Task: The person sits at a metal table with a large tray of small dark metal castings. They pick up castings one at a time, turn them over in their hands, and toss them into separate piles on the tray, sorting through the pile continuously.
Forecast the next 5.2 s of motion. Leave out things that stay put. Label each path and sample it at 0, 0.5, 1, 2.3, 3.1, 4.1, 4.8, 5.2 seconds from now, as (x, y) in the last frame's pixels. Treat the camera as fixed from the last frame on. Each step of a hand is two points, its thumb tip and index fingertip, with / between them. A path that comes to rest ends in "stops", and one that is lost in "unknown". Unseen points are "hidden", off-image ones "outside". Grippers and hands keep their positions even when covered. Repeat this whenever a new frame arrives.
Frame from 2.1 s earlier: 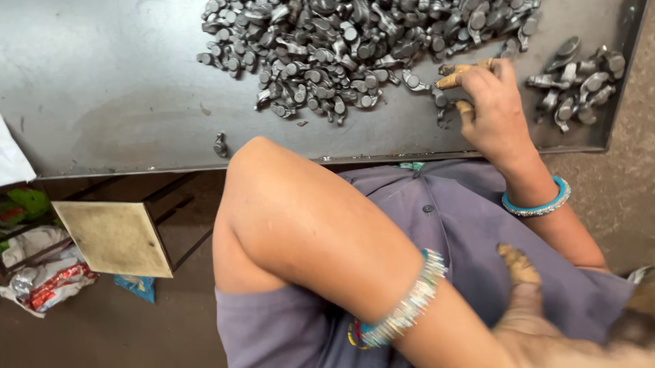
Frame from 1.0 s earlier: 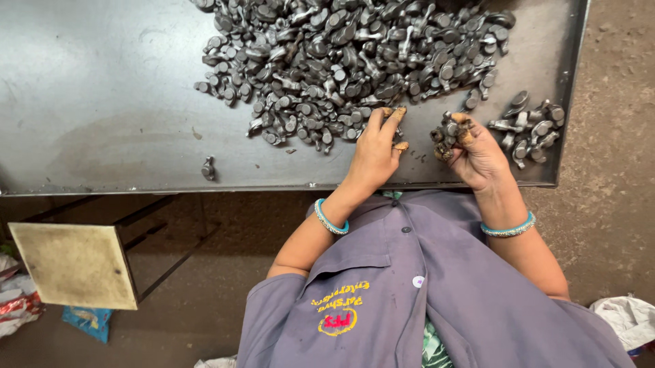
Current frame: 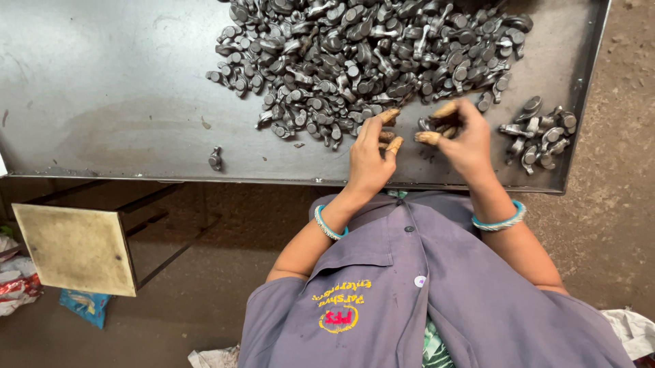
small dark metal casting: (428, 125) (441, 134) hidden hidden hidden hidden hidden hidden
left hand: (393, 144)/(391, 114) (369, 140)/(358, 104) (373, 139)/(361, 106) (410, 152)/(406, 135) (391, 149)/(383, 113) (389, 147)/(387, 114) (415, 145)/(418, 125) (414, 151)/(410, 132)
right hand: (422, 132)/(437, 113) (451, 123)/(440, 118) (417, 99)/(414, 84) (434, 146)/(439, 135) (420, 118)/(441, 96) (422, 134)/(420, 119) (444, 127)/(448, 123) (431, 139)/(436, 129)

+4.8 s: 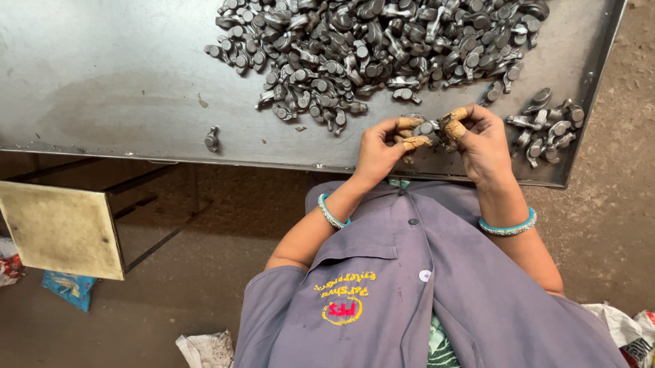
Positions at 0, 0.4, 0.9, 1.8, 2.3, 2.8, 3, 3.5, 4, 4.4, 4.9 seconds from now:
small dark metal casting: hidden (415, 118) (403, 121) (431, 127) (458, 62) hidden hidden hidden hidden hidden hidden
small dark metal casting: hidden hidden hidden (416, 106) (416, 106) (423, 127) (426, 126) (433, 121) (432, 130) (477, 32) hidden
left hand: (419, 138)/(423, 118) (418, 144)/(414, 124) (387, 118)/(398, 81) (409, 137)/(413, 122) (397, 132)/(398, 104) (396, 128)/(406, 83) (395, 124)/(407, 82) (421, 144)/(415, 114) (415, 133)/(417, 121) (384, 119)/(378, 85) (371, 115)/(368, 87)
right hand: (449, 121)/(453, 116) (434, 133)/(441, 123) (412, 129)/(411, 118) (447, 125)/(442, 113) (458, 104)/(469, 86) (436, 135)/(439, 116) (422, 143)/(417, 128) (453, 117)/(462, 105) (440, 125)/(435, 118) (454, 98)/(469, 78) (417, 113)/(430, 97)

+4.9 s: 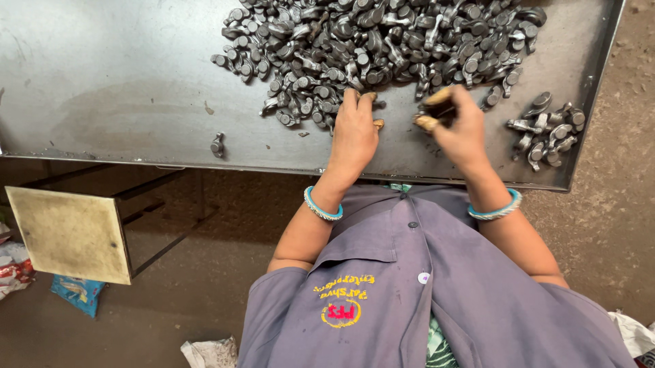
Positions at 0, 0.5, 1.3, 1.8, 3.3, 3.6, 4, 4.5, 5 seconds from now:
small dark metal casting: (422, 114) (436, 124) hidden hidden hidden hidden hidden hidden hidden
small dark metal casting: hidden hidden (425, 128) (425, 128) (457, 124) (443, 146) hidden hidden hidden
small dark metal casting: hidden hidden hidden hidden (409, 121) (409, 121) (409, 121) (451, 121) hidden
left hand: (374, 121)/(371, 93) (426, 145)/(413, 119) (372, 132)/(364, 105) (370, 133)/(361, 105) (360, 131)/(345, 103) (347, 139)/(308, 96) (363, 146)/(329, 104) (406, 143)/(400, 108) (388, 150)/(385, 119)
right hand: (420, 119)/(433, 103) (451, 119)/(452, 107) (443, 145)/(440, 124) (446, 125)/(454, 92) (472, 116)/(455, 108) (449, 131)/(448, 118) (414, 132)/(420, 111) (464, 120)/(458, 107) (447, 125)/(465, 94)

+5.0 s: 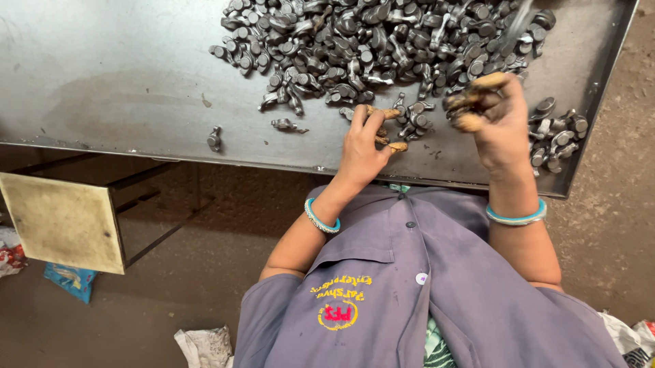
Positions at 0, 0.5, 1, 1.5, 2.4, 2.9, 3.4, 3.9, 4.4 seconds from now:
small dark metal casting: hidden hidden hidden (427, 127) (421, 127) (421, 127) (444, 126) (437, 144) hidden
left hand: (388, 145)/(386, 114) (401, 143)/(400, 118) (403, 128)/(400, 116) (413, 126)/(416, 121) (392, 116)/(392, 110) (387, 117)/(387, 101) (398, 126)/(400, 97) (397, 128)/(399, 103) (395, 132)/(392, 114)
right hand: (449, 122)/(468, 91) (458, 114)/(453, 99) (464, 120)/(465, 107) (435, 126)/(430, 114) (476, 116)/(486, 104) (440, 133)/(445, 104) (448, 130)/(455, 109) (452, 134)/(449, 117) (430, 114)/(428, 102)

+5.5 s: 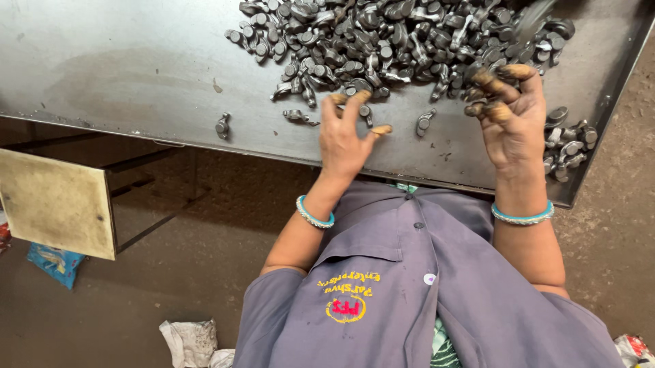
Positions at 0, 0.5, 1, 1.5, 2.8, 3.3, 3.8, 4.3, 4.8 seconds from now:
small dark metal casting: (425, 122) (428, 120) (452, 135) hidden hidden hidden hidden hidden hidden
small dark metal casting: hidden hidden hidden hidden (424, 113) (453, 123) (492, 90) hidden hidden
left hand: (385, 131)/(366, 96) (373, 130)/(357, 86) (410, 147)/(403, 107) (407, 145)/(399, 112) (411, 146)/(406, 107) (404, 124)/(403, 100) (413, 124)/(401, 100) (422, 134)/(419, 115) (409, 117)/(402, 106)
right hand: (474, 111)/(491, 89) (422, 130)/(439, 115) (464, 131)/(459, 116) (440, 123)/(431, 103) (429, 132)/(443, 106) (469, 128)/(463, 114) (491, 97)/(507, 77) (442, 136)/(438, 127) (441, 124)/(459, 103)

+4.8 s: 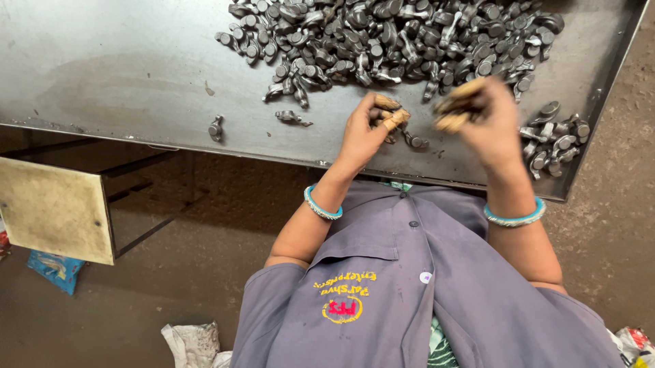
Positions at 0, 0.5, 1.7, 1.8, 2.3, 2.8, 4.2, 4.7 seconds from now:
small dark metal casting: (414, 140) (441, 133) hidden hidden hidden hidden hidden hidden
bunch of dark metal castings: hidden hidden (405, 89) (404, 100) (417, 113) hidden hidden hidden
left hand: (404, 114)/(397, 104) (388, 112)/(382, 96) (375, 102)/(374, 85) (373, 108)/(373, 97) (392, 122)/(390, 104) (396, 126)/(394, 106) (417, 137)/(418, 122) (414, 138)/(416, 120)
right hand: (436, 121)/(453, 100) (451, 129)/(448, 114) (425, 113)/(429, 74) (424, 122)/(427, 87) (420, 146)/(447, 125) (426, 141)/(432, 120) (486, 121)/(488, 99) (443, 147)/(445, 132)

